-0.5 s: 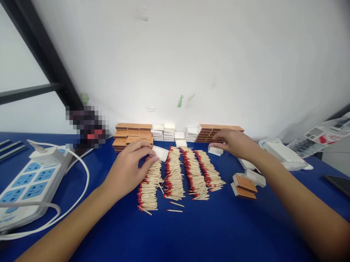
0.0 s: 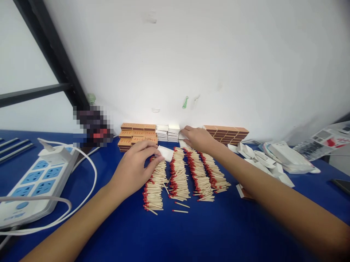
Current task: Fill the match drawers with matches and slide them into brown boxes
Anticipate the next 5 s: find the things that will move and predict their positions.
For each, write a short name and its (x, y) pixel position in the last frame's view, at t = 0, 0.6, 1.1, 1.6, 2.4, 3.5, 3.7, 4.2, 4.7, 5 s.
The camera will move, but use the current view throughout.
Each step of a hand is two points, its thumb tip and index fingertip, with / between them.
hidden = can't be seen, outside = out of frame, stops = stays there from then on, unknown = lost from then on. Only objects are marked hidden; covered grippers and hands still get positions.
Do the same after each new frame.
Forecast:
right hand: (184, 139)/(182, 134) (182, 138)/(183, 134) (185, 137)/(186, 137) (190, 135)/(189, 137) (192, 139)/(189, 141) (189, 137)/(187, 137) (188, 138)/(188, 139) (188, 135)/(183, 134) (188, 138)/(185, 138) (185, 137)/(184, 137)

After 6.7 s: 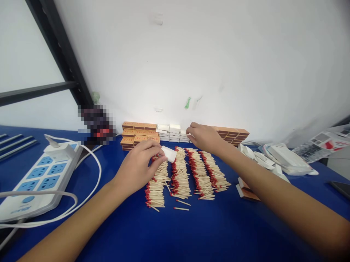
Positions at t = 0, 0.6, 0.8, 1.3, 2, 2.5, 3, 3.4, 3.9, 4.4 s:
white match drawer: (169, 154) (171, 155) (170, 155) (170, 155) (170, 155) (170, 155) (170, 155) (168, 153) (184, 131) (185, 130)
left hand: (166, 157)/(165, 159) (166, 158)/(165, 160) (166, 158)/(165, 160) (167, 158)/(166, 160) (167, 158)/(166, 160) (167, 158)/(166, 160) (166, 158)/(165, 160) (164, 156)/(164, 158) (166, 157)/(168, 148) (167, 157)/(167, 157)
right hand: (189, 135)/(189, 136) (187, 133)/(188, 136) (187, 134)/(189, 136) (188, 133)/(189, 136) (188, 134)/(187, 133) (188, 135)/(187, 134) (187, 134)/(187, 135) (175, 150)/(174, 150) (188, 134)/(187, 136) (189, 132)/(189, 132)

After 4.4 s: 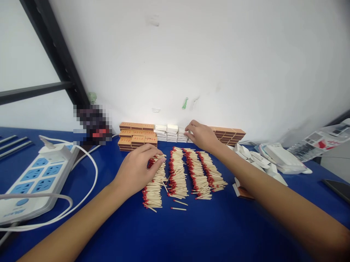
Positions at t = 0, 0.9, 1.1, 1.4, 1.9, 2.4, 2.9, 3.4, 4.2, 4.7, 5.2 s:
brown matchbox sleeve: hidden hidden hidden hidden hidden hidden (247, 184) (247, 184) (247, 184) (247, 184) (236, 160)
white match drawer: hidden hidden hidden hidden hidden hidden (237, 180) (237, 180) (237, 180) (237, 180) (227, 158)
left hand: (164, 158)/(164, 157) (162, 160)/(165, 159) (163, 159)/(165, 158) (163, 160)/(165, 159) (163, 160)/(166, 158) (163, 160)/(165, 159) (163, 159)/(164, 160) (166, 159)/(167, 156) (167, 161)/(169, 159) (167, 161)/(169, 159) (170, 166)/(174, 163)
right hand: (187, 132)/(187, 132) (162, 129)/(163, 130) (163, 129)/(162, 129) (163, 128)/(160, 126) (160, 132)/(155, 130) (163, 131)/(157, 129) (210, 136)/(205, 139) (220, 151)/(216, 145) (219, 152)/(216, 144) (232, 154)/(231, 152) (228, 165)/(227, 159)

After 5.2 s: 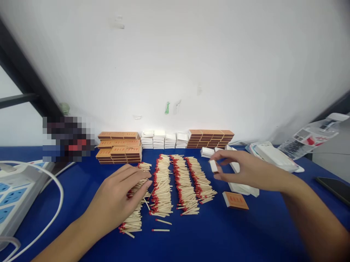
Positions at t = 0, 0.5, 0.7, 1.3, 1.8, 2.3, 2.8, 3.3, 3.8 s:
brown matchbox sleeve: (223, 167) (167, 193) (162, 183) (167, 185) (166, 183) (165, 182) (182, 158) (133, 140) (129, 143)
white match drawer: (214, 167) (194, 173) (185, 175) (153, 185) (155, 181) (151, 183) (148, 171) (158, 189) (153, 183)
bunch of red-tipped matches: hidden hidden hidden hidden hidden (151, 183) (147, 172) (156, 189) (151, 183)
left hand: (148, 183)/(152, 179) (163, 203)/(165, 182) (159, 196)/(158, 178) (157, 191)/(158, 175) (145, 191)/(156, 187) (156, 193)/(154, 174) (148, 180)/(144, 165) (158, 200)/(157, 181) (155, 194)/(151, 176)
right hand: (214, 175)/(213, 167) (170, 204)/(161, 183) (171, 194)/(171, 177) (171, 189)/(173, 189) (171, 192)/(173, 178) (170, 193)/(170, 175) (187, 166)/(187, 155) (136, 145)/(141, 139) (134, 145)/(137, 140)

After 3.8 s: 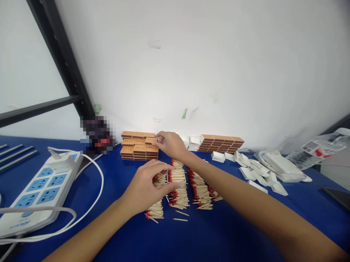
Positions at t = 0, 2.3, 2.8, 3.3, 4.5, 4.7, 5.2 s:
brown matchbox sleeve: (151, 140) (159, 140) stops
white match drawer: (176, 176) (205, 170) (205, 170) (205, 170) (203, 173) stops
bunch of red-tipped matches: (176, 175) (205, 168) (205, 169) (205, 168) (203, 171) stops
right hand: (154, 143)/(156, 138) (211, 165)/(206, 171) (211, 165)/(207, 173) (211, 166)/(205, 170) (208, 169)/(202, 174) (208, 167)/(205, 177) (208, 168)/(208, 176)

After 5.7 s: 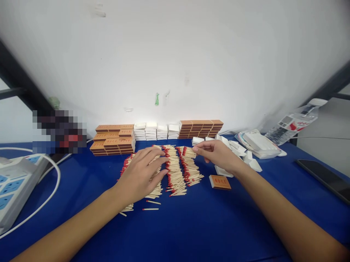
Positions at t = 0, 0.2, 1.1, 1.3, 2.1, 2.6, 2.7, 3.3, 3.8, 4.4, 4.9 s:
white match drawer: (188, 153) (187, 153) (187, 158) (188, 157) (184, 163) (174, 177) (173, 173) (170, 164) (167, 129) (167, 124) (152, 140)
left hand: (165, 170)/(170, 162) (164, 170)/(169, 162) (162, 168)/(168, 161) (162, 168)/(167, 160) (170, 172)/(176, 154) (166, 170)/(174, 165) (164, 169)/(172, 164) (164, 168)/(167, 158) (163, 168)/(162, 167) (167, 176)/(160, 181) (150, 148)/(145, 134)
right hand: (191, 149)/(193, 153) (190, 151)/(191, 154) (189, 160)/(193, 156) (190, 159)/(194, 154) (189, 159)/(183, 162) (178, 163)/(176, 173) (179, 160)/(176, 165) (176, 169)/(172, 169) (171, 133)/(170, 135) (164, 126)/(164, 128) (157, 140)/(159, 141)

